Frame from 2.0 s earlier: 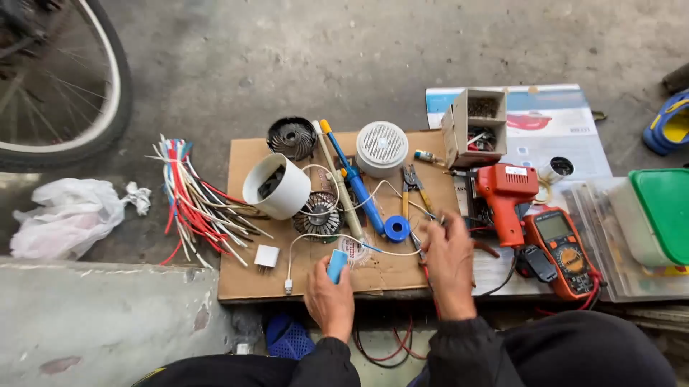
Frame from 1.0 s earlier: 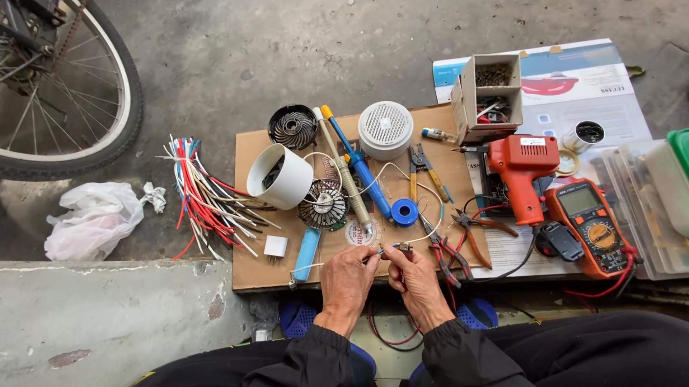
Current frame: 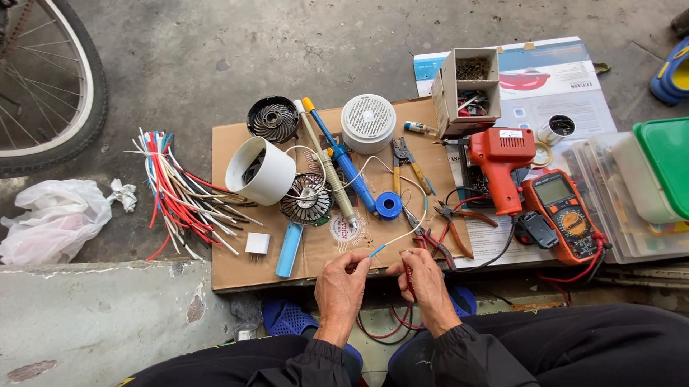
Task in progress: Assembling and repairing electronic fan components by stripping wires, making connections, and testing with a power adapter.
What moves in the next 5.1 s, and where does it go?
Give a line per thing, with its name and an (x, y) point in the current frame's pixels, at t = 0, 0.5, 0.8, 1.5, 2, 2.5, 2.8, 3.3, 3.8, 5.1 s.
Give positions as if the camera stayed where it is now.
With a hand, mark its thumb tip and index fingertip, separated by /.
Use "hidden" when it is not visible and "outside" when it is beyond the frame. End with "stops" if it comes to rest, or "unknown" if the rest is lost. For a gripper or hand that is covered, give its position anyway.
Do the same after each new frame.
red lighter: (409, 275) (407, 279) (406, 276) (399, 274) (396, 279) (392, 276) (388, 279) (394, 276) (408, 271) (403, 279)
blue heat-shrink sleeve: (377, 250) (387, 261) (390, 265) (386, 262) (388, 257) (385, 254) (388, 255) (386, 257) stops
left hand: (368, 262)/(369, 262) (380, 272)/(382, 275) (383, 275)/(386, 278) (379, 273)/(382, 274) (378, 272)/(381, 272) (376, 282)/(366, 268) (375, 278)/(363, 270) (375, 278)/(363, 271) (373, 283)/(367, 275) (369, 277)/(377, 286)
right hand: (406, 253)/(400, 255) (404, 256)/(408, 276) (409, 261)/(411, 273) (402, 263)/(403, 273) (399, 269)/(393, 279) (397, 262)/(397, 280) (391, 267)/(397, 285) (400, 264)/(396, 276) (416, 262)/(406, 267) (399, 258)/(398, 284)

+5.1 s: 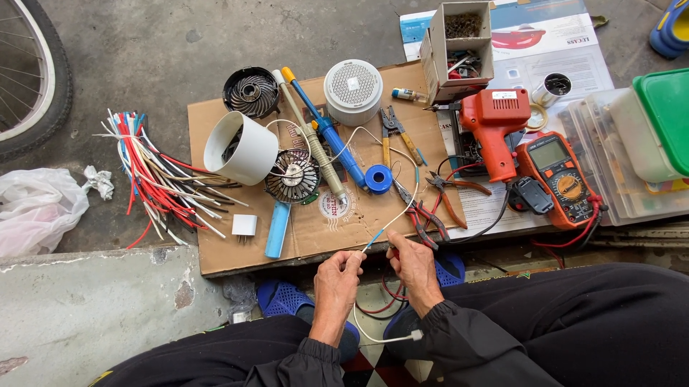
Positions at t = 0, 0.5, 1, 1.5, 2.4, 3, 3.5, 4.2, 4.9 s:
red lighter: (394, 253) (389, 253) (390, 251) (403, 253) (400, 245) (400, 245) (399, 249) (399, 238) (397, 245)
left hand: (358, 253)/(368, 261) (364, 257)/(375, 264) (364, 259)/(368, 262) (360, 264)/(365, 268) (362, 260)/(363, 261) (360, 257)/(362, 259) (364, 254)/(363, 251) (370, 247)/(367, 246) (372, 247)/(368, 245)
right hand: (390, 232)/(390, 258) (392, 242)/(392, 255) (394, 242)/(392, 255) (388, 226)/(394, 232) (385, 227)/(388, 231) stops

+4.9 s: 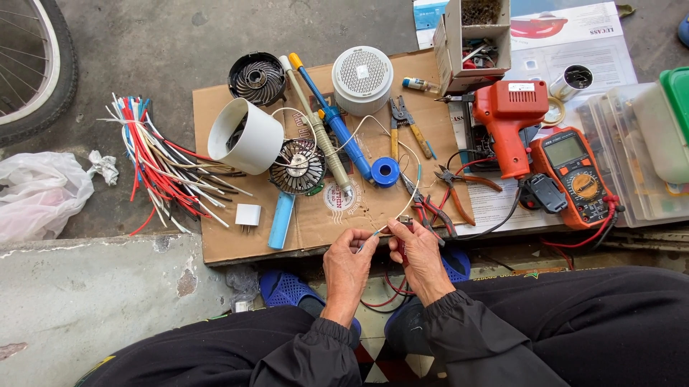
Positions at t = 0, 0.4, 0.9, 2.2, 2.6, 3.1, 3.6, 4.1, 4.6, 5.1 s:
red lighter: (402, 239) (403, 242) (405, 231) (410, 229) (403, 242) (398, 246) (405, 255) (410, 258) (400, 251) (394, 255)
blue heat-shrink sleeve: (375, 234) hidden hidden (385, 232) (382, 233) (382, 233) (381, 234) (385, 242) (383, 246) (381, 246)
left hand: (376, 240)/(372, 237) (378, 237)/(377, 235) (377, 236)/(379, 240) (381, 243)/(379, 240) (376, 242)/(378, 241) (378, 242)/(378, 242) (376, 250)/(380, 250) (380, 257)/(381, 257) (380, 260)/(379, 257) (380, 259)/(377, 253)
right hand: (388, 221)/(390, 223) (388, 222)/(391, 224) (390, 223)/(393, 225) (395, 219)/(397, 222) (387, 227)/(388, 227) (381, 234)/(384, 237) (399, 229)/(393, 233) (405, 231)/(395, 252) (401, 240)/(395, 247) (393, 242)/(391, 258)

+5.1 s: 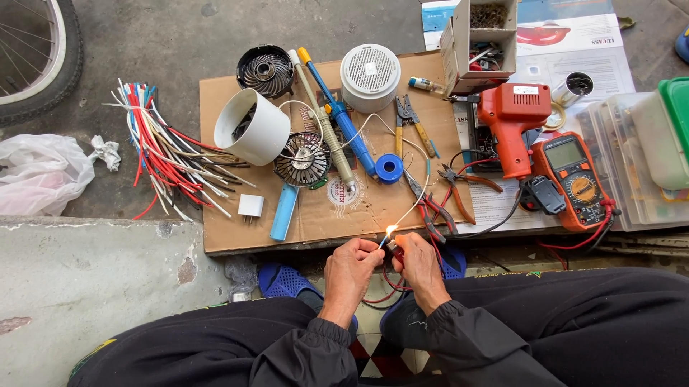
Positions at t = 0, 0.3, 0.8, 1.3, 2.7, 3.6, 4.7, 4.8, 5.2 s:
blue heat-shrink sleeve: (383, 242) (385, 233) (382, 237) (381, 238) (378, 226) (381, 235) (376, 239) (374, 239) (394, 238)
left hand: (382, 254)/(379, 248) (378, 256)/(370, 242) (376, 259)/(366, 238) (376, 258)/(366, 238) (365, 243)/(360, 234) (370, 251)/(370, 237) (372, 258)/(369, 253) (369, 253)/(366, 257) (387, 254)/(390, 258)
right hand: (395, 238)/(393, 254) (391, 243)/(390, 265) (401, 233)/(397, 252) (396, 232)/(390, 251) (384, 229)/(382, 256) (408, 228)/(388, 254) (419, 232)/(397, 254) (416, 233)/(392, 249) (403, 233)/(401, 264)

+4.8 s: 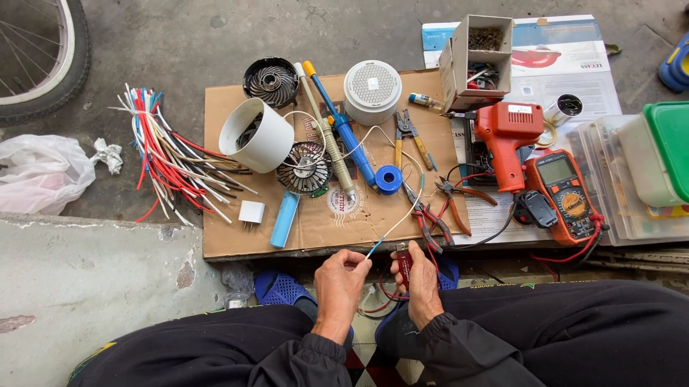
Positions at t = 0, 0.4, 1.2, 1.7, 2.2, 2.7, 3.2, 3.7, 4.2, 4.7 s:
white USB cable: (415, 203) (422, 208) (421, 205) (414, 207) (414, 204) (415, 191) (402, 197) (413, 204) (413, 190) (388, 216)
red lighter: (405, 263) (405, 266) (410, 255) (422, 245) (404, 246) (409, 224) (431, 178) (426, 179) (433, 196) (402, 233)
blue heat-shrink sleeve: (374, 248) (393, 247) (394, 253) (384, 251) (386, 247) hidden hidden hidden hidden hidden
left hand: (368, 262)/(365, 266) (387, 262)/(389, 267) (389, 269)/(390, 274) (377, 268)/(381, 267) (378, 258)/(382, 259) (383, 246)/(387, 250) (374, 250)/(378, 251) (399, 268)/(399, 274) (413, 260)/(412, 266) (388, 251)/(395, 260)
right hand: (414, 244)/(391, 258) (402, 242)/(400, 273) (416, 239)/(401, 256) (406, 235)/(409, 246) (393, 230)/(395, 237) (396, 222)/(395, 239) (412, 172)/(412, 185) (410, 179)/(424, 191) (414, 204)/(422, 207) (388, 242)/(403, 245)

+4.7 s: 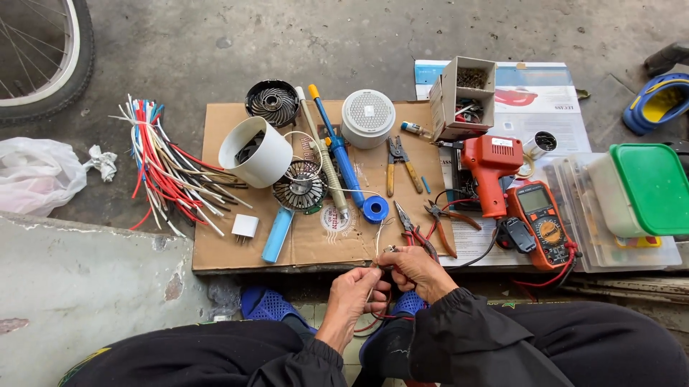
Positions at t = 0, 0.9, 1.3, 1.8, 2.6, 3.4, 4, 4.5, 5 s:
white USB cable: (379, 234) (419, 228) (421, 225) (425, 224) (433, 224) (433, 224) (435, 223) (430, 222) (429, 231)
red lighter: (392, 252) (436, 296) (431, 253) (434, 252) (444, 248) (445, 249) (446, 248) (429, 261) (401, 292)
blue heat-shrink sleeve: hidden (388, 287) (395, 296) (404, 293) (409, 294) (408, 295) (408, 289) (382, 273) (381, 277)
left hand: (378, 268)/(384, 278) (392, 265)/(401, 267) (404, 269)/(417, 278) (410, 278)/(416, 286) (411, 285)/(421, 294) (409, 286)/(419, 295) (400, 276)/(416, 292) (373, 291)/(378, 285) (369, 289)/(375, 285)
right hand: (377, 260)/(392, 263) (419, 279)/(408, 285) (409, 246)/(409, 262) (413, 245)/(414, 264) (423, 236)/(426, 249) (423, 236)/(425, 250) (424, 235)/(427, 247) (418, 236)/(408, 244) (384, 280)/(377, 286)

